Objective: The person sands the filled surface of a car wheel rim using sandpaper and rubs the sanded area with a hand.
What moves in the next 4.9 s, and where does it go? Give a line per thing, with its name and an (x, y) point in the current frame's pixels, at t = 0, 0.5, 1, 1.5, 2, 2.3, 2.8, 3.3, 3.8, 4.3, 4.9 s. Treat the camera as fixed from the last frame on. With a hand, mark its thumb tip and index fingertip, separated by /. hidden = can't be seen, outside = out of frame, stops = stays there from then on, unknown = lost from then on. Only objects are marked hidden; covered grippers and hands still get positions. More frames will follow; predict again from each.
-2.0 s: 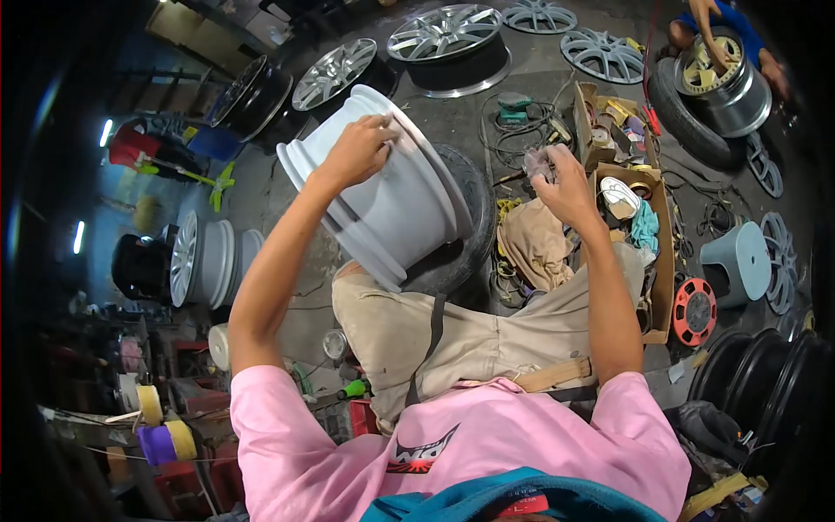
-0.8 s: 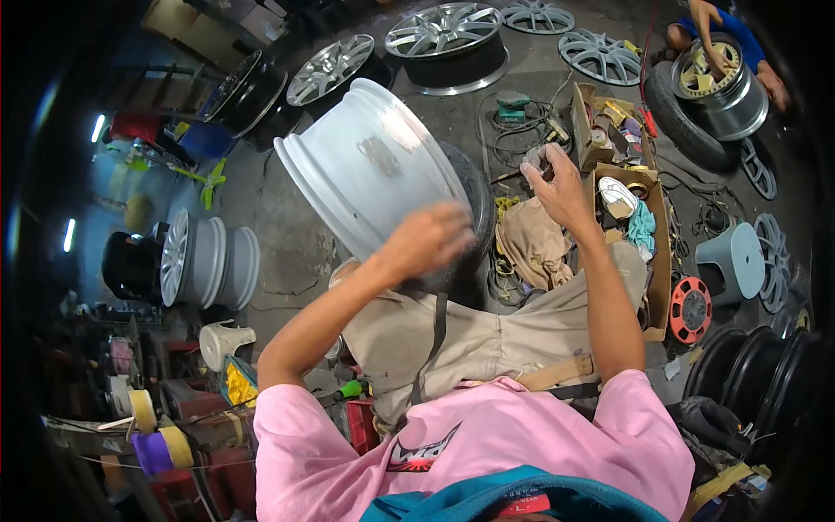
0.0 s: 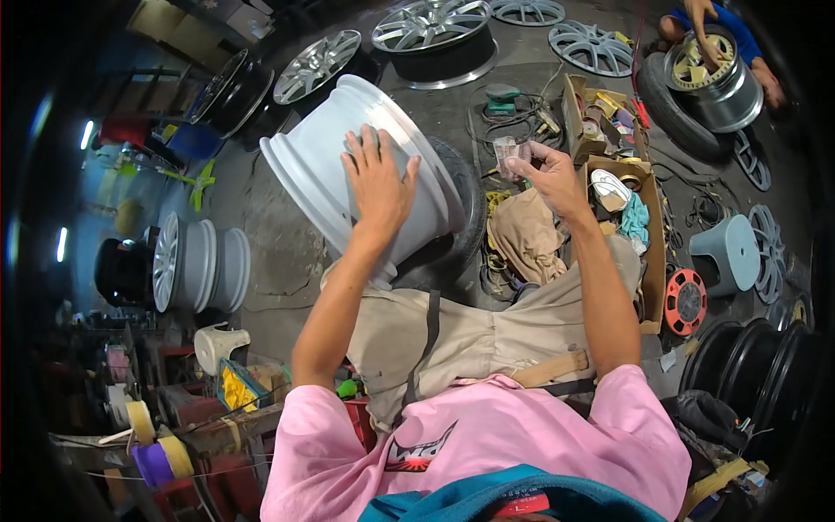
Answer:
small folded piece of sandpaper: (510, 155) (509, 159) (506, 163) (427, 154) (399, 137) (402, 136) (396, 133) (388, 137) (402, 152) (392, 127) (415, 148)
left hand: (415, 160)/(378, 132) (433, 190)/(404, 160) (397, 143)/(366, 121) (309, 105)/(307, 126) (281, 103)/(280, 133) (284, 104)/(280, 134) stops
right hand: (510, 161)/(505, 156) (506, 166)/(509, 166) (505, 172)/(510, 162) (430, 166)/(428, 152) (402, 149)/(401, 137) (403, 148)/(401, 138) (397, 143)/(397, 134) (403, 152)/(383, 136) (412, 161)/(393, 146) (395, 136)/(394, 127) (417, 161)/(415, 149)

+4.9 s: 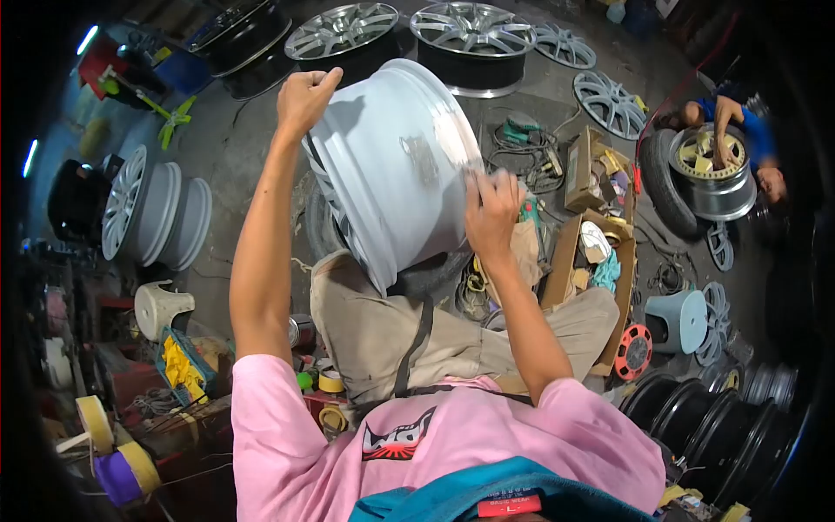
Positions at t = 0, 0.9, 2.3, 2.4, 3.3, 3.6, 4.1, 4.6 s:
small folded piece of sandpaper: (474, 174) (475, 169) (481, 96) (513, 118) (501, 91) (489, 133) (466, 151) (457, 157)
right hand: (471, 187)/(472, 174) (471, 177)/(471, 162) (479, 108)/(479, 104) (509, 125)/(513, 123) (489, 88)/(503, 92) (478, 134)/(494, 125) (466, 158)/(471, 146) (464, 171)/(458, 151)

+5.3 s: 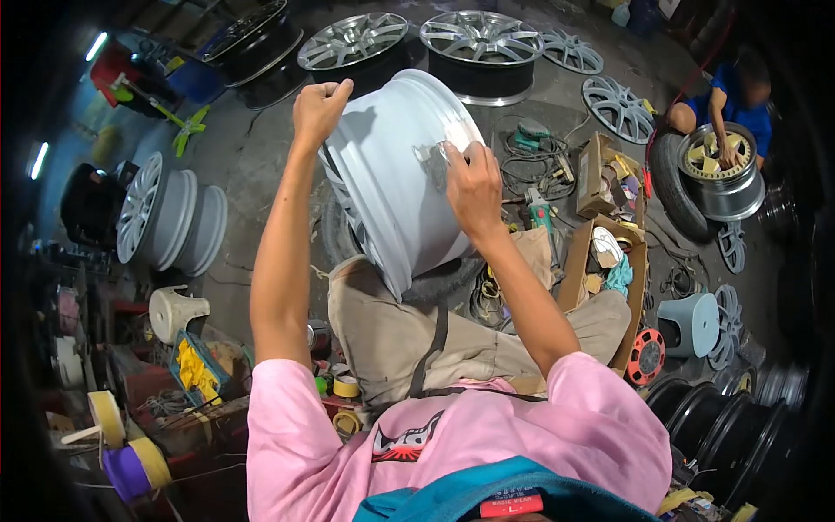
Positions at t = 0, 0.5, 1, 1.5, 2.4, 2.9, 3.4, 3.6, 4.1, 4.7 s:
small folded piece of sandpaper: (446, 150) (459, 167) (454, 156) (433, 118) (507, 241) (513, 251) (447, 129) (455, 149) (457, 144) (456, 123)
left hand: (350, 82)/(337, 108) (350, 82)/(338, 108) (349, 80)/(340, 106) (349, 81)/(340, 107) (504, 232)/(495, 215) (518, 261)/(508, 268) (455, 134)/(445, 137) (459, 154)/(450, 150) (464, 156)/(456, 160) (457, 132)/(450, 135)
right hand: (460, 173)/(449, 146) (464, 187)/(458, 163) (458, 180)/(454, 157) (440, 133)/(439, 124) (509, 244)/(508, 238) (518, 262)/(520, 250) (525, 257)/(532, 251) (512, 237)/(517, 234) (478, 162)/(481, 177) (481, 165)/(481, 176)

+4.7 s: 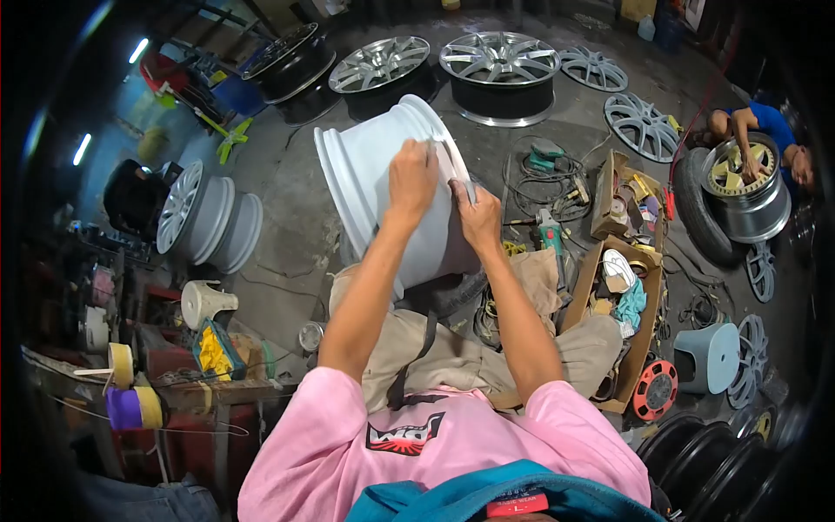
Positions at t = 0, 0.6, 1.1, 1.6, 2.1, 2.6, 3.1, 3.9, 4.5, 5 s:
small folded piece of sandpaper: (432, 144) (425, 140) (434, 149) (436, 155) (436, 139) (433, 142) (441, 235) (516, 274) (527, 268) (562, 250)
left hand: (433, 152)/(427, 155) (425, 146)/(421, 150) (429, 163)/(435, 154) (431, 168)/(436, 158) (423, 154)/(428, 147) (423, 158)/(429, 154) (440, 247)/(433, 243) (451, 200)/(438, 163) (437, 177)/(427, 153) (453, 97)/(428, 101)
right hand: (455, 182)/(461, 192) (454, 182)/(458, 192) (453, 182)/(462, 194) (456, 182)/(462, 191) (454, 183)/(461, 194) (452, 181)/(460, 196) (488, 236)/(495, 231) (516, 266)/(518, 270) (525, 263)/(533, 265) (556, 243)/(562, 250)

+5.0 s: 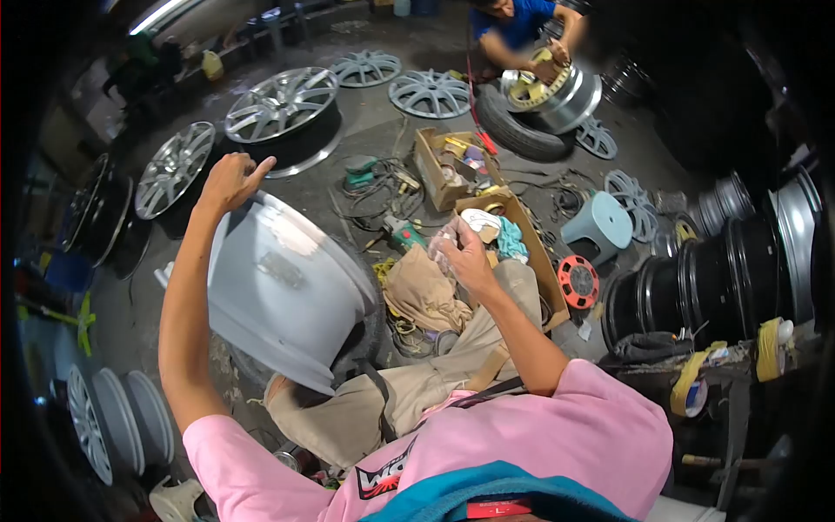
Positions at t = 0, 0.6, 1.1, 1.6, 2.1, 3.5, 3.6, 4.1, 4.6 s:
small folded piece of sandpaper: (445, 240) (403, 236) (377, 238) (321, 237) (301, 236) (263, 228) (269, 238) (265, 228) (262, 221)
left hand: (273, 162)/(248, 179) (281, 164)/(251, 195) (279, 167)/(257, 192) (277, 169)/(257, 195) (277, 169)/(258, 195) (277, 167)/(264, 187) stops
right hand: (437, 238)/(444, 239) (395, 230)/(398, 227) (372, 231)/(380, 235) (322, 245)/(316, 228) (310, 246)/(296, 229) (271, 242)/(263, 228) (281, 249)/(273, 235) (270, 240)/(266, 228) (272, 233)/(262, 220)

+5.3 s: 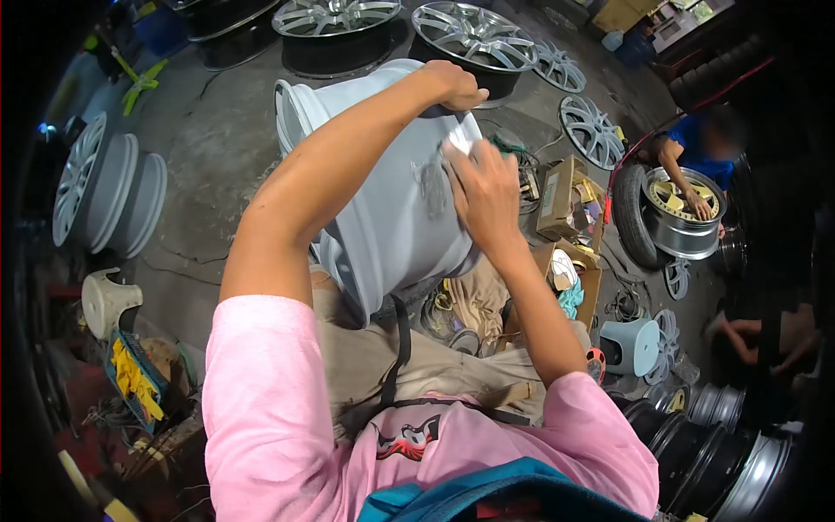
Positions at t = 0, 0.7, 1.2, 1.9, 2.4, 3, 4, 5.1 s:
small folded piece of sandpaper: (449, 147) (458, 194) (463, 202) (472, 210) (473, 201) (464, 208) (463, 177) (456, 140)
right hand: (450, 171)/(448, 149) (462, 220)/(462, 193) (462, 222)/(463, 198) (470, 232)/(474, 212) (473, 226)/(476, 198) (465, 228)/(465, 201) (458, 202)/(464, 182) (459, 161)/(461, 142)

